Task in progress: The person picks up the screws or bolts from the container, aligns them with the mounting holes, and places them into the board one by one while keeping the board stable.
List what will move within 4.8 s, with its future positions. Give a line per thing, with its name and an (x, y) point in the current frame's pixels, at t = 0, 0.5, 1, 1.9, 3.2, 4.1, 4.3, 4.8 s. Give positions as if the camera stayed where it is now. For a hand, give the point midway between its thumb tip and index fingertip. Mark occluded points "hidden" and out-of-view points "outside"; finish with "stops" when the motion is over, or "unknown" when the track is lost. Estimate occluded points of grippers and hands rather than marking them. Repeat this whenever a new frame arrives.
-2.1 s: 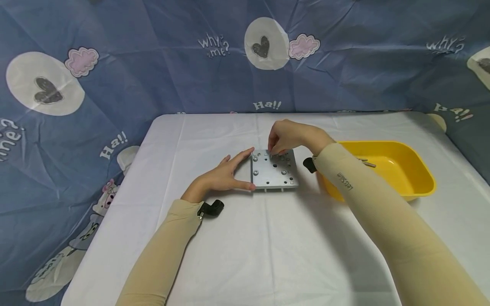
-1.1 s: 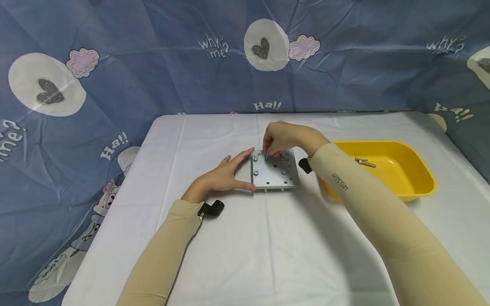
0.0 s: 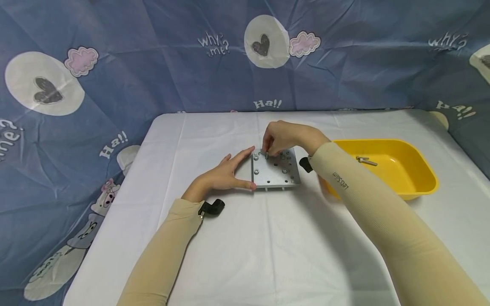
right hand: (264, 155) (263, 155) (264, 154) (267, 153) (300, 148) (312, 144) (316, 144) (328, 144)

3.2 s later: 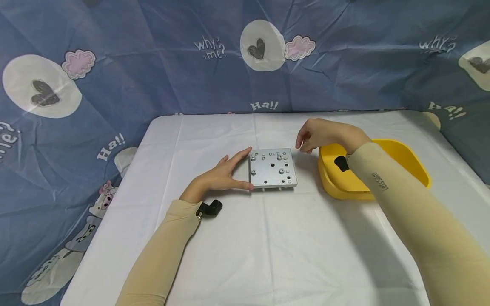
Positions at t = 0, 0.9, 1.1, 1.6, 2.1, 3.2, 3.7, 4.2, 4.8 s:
right hand: (296, 150) (308, 146) (312, 146) (324, 146) (338, 151) (351, 158) (352, 159) (359, 162) (368, 164)

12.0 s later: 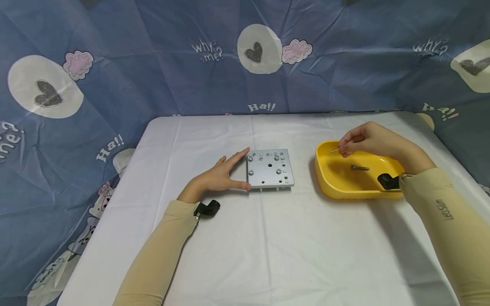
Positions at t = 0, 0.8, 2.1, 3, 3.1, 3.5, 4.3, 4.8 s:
small silver screw: (335, 150) (320, 148) (299, 153) (285, 158) (284, 158) (283, 160) stops
right hand: (336, 148) (320, 148) (297, 150) (284, 157) (283, 157) (280, 157) (278, 157) (280, 163)

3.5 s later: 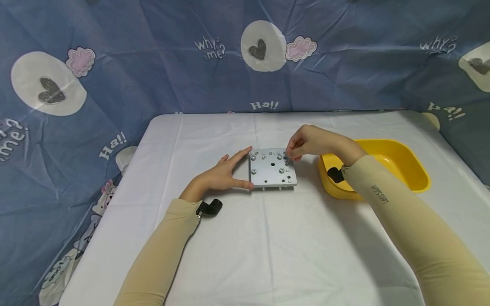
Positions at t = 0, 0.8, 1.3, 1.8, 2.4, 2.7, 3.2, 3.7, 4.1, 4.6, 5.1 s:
right hand: (283, 156) (281, 156) (283, 163) (284, 160) (282, 161) (282, 161) (283, 160) (293, 156) (302, 152) (318, 149) (331, 151)

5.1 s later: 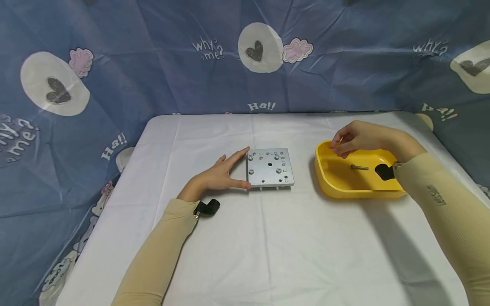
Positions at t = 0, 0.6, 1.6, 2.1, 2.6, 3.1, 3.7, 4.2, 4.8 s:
large silver socket-head bolt: (360, 167) (358, 167) (347, 159) (337, 164) (341, 165) (349, 166) stops
right hand: (328, 151) (344, 166) (341, 169) (338, 169) (344, 168) (351, 169) stops

